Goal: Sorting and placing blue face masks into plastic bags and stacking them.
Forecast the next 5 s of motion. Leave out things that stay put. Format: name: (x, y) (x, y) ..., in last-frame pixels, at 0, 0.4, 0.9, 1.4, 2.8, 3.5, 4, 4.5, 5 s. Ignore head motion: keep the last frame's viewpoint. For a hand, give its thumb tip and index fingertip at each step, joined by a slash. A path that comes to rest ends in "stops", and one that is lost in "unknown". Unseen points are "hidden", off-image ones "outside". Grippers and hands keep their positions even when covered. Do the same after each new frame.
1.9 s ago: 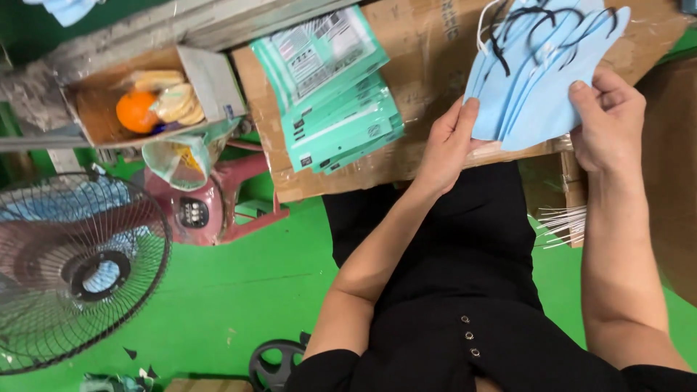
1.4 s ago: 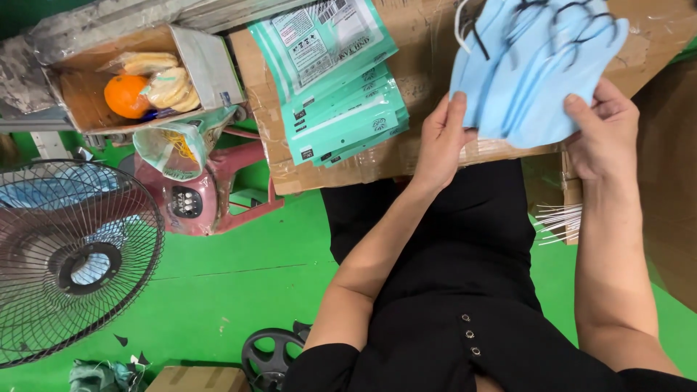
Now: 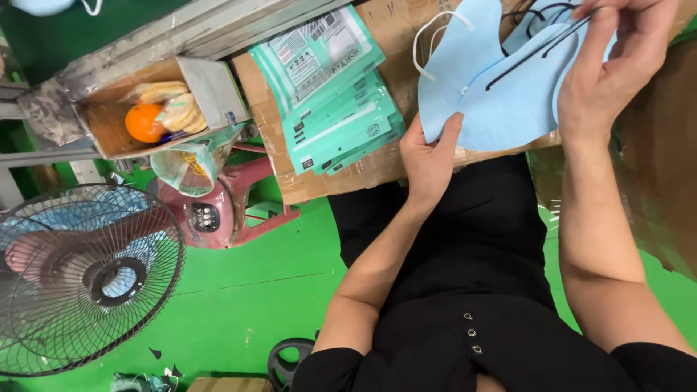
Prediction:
blue mask with white ear loops: (457, 63) (458, 66) (435, 77) (456, 74) (462, 72) (470, 100) (486, 143) (469, 137) (491, 97)
single folded blue mask: (517, 98) (513, 101) (484, 118) (584, 59) (492, 114) (495, 133) (494, 165) (478, 158) (501, 112)
white ear loop string: hidden hidden hidden hidden (445, 41) (459, 57) (460, 116) (461, 164) (461, 202)
left hand: (459, 118)/(454, 102) (455, 124)/(450, 111) (438, 126)/(432, 112) (431, 115)/(443, 110) (470, 133)/(472, 123) (472, 145)/(473, 139) (468, 164)/(469, 155) (454, 166)/(455, 156) (473, 139)/(461, 111)
right hand: (599, 7)/(598, 9) (659, 2)/(641, 14) (608, 123)/(594, 112) (609, 89)/(611, 79) (564, 83)/(565, 71) (506, 49)/(494, 43) unknown

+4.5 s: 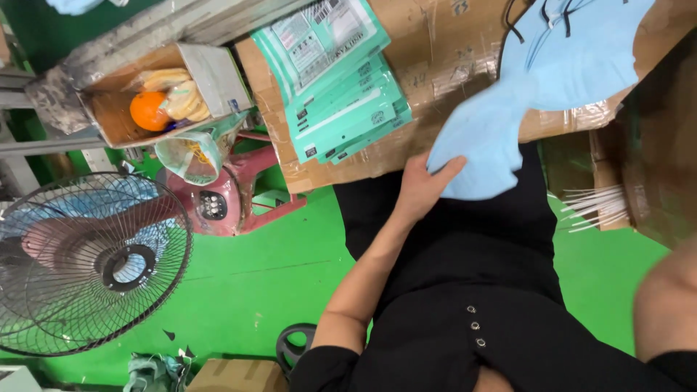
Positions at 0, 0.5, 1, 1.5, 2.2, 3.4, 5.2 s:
stack of blue masks with black ear loops: (577, 52) (577, 52) (577, 52) (577, 52) (624, 49) (564, 27) (537, 19)
blue mask with white ear loops: (479, 133) (503, 92) outside hidden hidden hidden hidden
single folded blue mask: (488, 155) (513, 108) (682, 1) hidden hidden hidden hidden
white ear loop string: (465, 157) (463, 193) stops
left hand: (463, 162)/(464, 153) (483, 136)/(471, 107) (481, 104)/(452, 57) (511, 78)/(496, 40) (449, 65)/(442, 50) unknown
right hand: (662, 92)/(642, 73) (528, 129)/(547, 99) (635, 40)/(663, 14) (636, 39)/(667, 20) (647, 69)/(665, 35) (621, 33)/(657, 10) outside

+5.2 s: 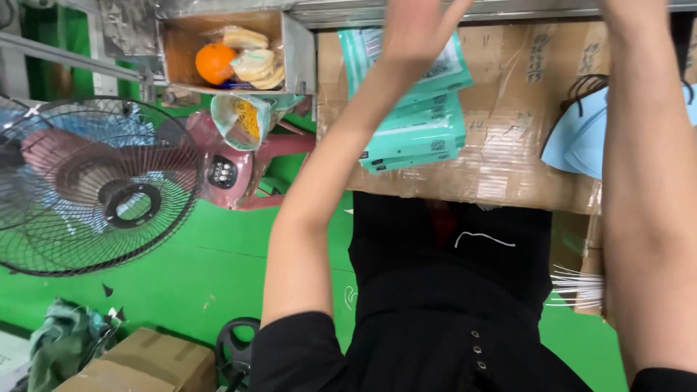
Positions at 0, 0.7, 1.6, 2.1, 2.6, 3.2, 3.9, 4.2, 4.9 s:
stack of blue masks with white ear loops: hidden (441, 113) (525, 114) (548, 103) (539, 176) (509, 209) hidden hidden hidden
green printed plastic bag: (419, 65) (419, 65) (478, 83) (521, 101) (539, 173) (505, 200) hidden hidden hidden
left hand: (444, 27)/(451, 3) (409, 110)/(416, 92) (491, 143)/(479, 120) (523, 179)/(528, 172) (501, 187)/(512, 172) (480, 170)/(477, 166) unknown
right hand: (513, 16)/(515, 2) (451, 103)/(458, 92) (543, 105)/(634, 73) (537, 148)/(536, 146) (561, 188)/(579, 188) (560, 160)/(567, 162) (632, 55)/(644, 36) (597, 99)/(647, 45) (509, 201)/(569, 137)

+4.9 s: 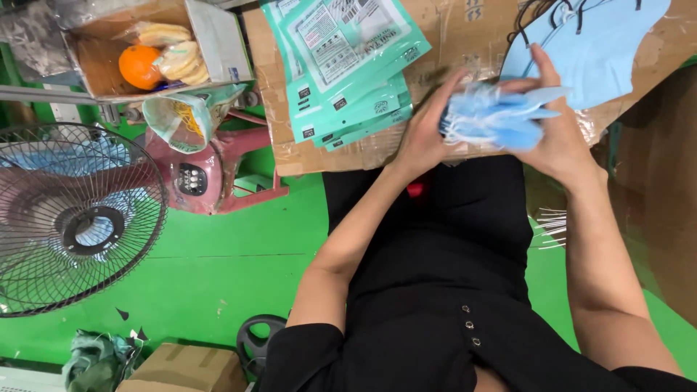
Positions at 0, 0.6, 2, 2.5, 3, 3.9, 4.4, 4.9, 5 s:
stack of blue masks with white ear loops: (499, 118) (490, 123) (422, 81) (445, 61) (454, 27) (521, 148) (506, 135) hidden hidden
green printed plastic bag: (351, 38) (351, 38) (380, 28) (377, 33) (430, 12) (530, 131) (517, 117) hidden hidden
left hand: (477, 144)/(459, 71) (485, 145)/(458, 65) (393, 76)/(391, 69) (413, 87)/(401, 74) (501, 162)/(509, 148) (456, 117)/(452, 102) (477, 109)/(477, 97) (519, 87)/(502, 41) (516, 76)/(505, 30)
right hand: (494, 138)/(551, 49) (477, 138)/(561, 50) (427, 58)/(441, 40) (467, 52)/(493, 12) (501, 85)/(496, 69) (618, 71)/(611, 81) (544, 97)/(549, 103) (591, 66)/(657, 32) (589, 77)/(657, 45)

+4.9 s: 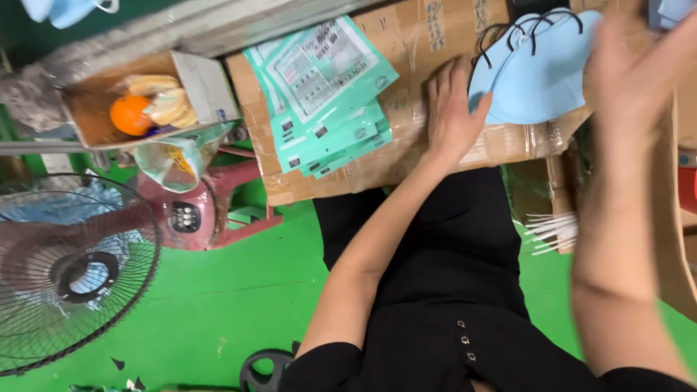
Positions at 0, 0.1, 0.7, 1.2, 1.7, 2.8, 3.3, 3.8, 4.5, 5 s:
stack of blue masks with black ear loops: (536, 71) (536, 63) (566, 103) (562, 84) (561, 78) (545, 97) (559, 66) (571, 40) stops
stack of blue masks with white ear loops: hidden hidden hidden hidden hidden hidden hidden hidden (483, 121) (476, 108)
left hand: (489, 95)/(465, 54) (484, 85)/(466, 44) (496, 112)/(502, 103) (506, 105)/(517, 94) (506, 97)/(509, 80) (517, 129)/(507, 67) outside unknown
right hand: (550, 71)/(607, 34) (552, 80)/(610, 43) (586, 108)/(603, 101) (557, 94)/(580, 68) (565, 102)/(577, 77) (518, 121)/(573, 62) unknown

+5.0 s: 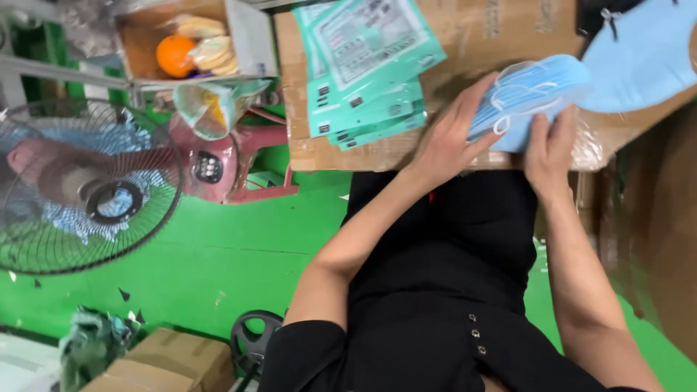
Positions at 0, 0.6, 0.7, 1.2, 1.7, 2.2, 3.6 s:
stack of blue masks with white ear loops: (528, 100) (424, 57) (418, 53) (406, 96) (396, 106) (399, 136) (598, 154)
green printed plastic bag: (372, 41) (372, 41) (372, 41) (369, 43) (356, 38) (372, 52) (571, 132)
left hand: (493, 128)/(481, 69) (382, 70)/(388, 57) (382, 67)/(387, 51) (339, 56)/(334, 54) (340, 108)/(340, 81) (327, 100)/(351, 83) (533, 149)/(560, 133)
right hand: (538, 115)/(550, 87) (435, 42)/(428, 24) (430, 39)/(422, 23) (415, 67)/(421, 61) (404, 87)/(420, 54) (392, 119)/(406, 84) (647, 176)/outside

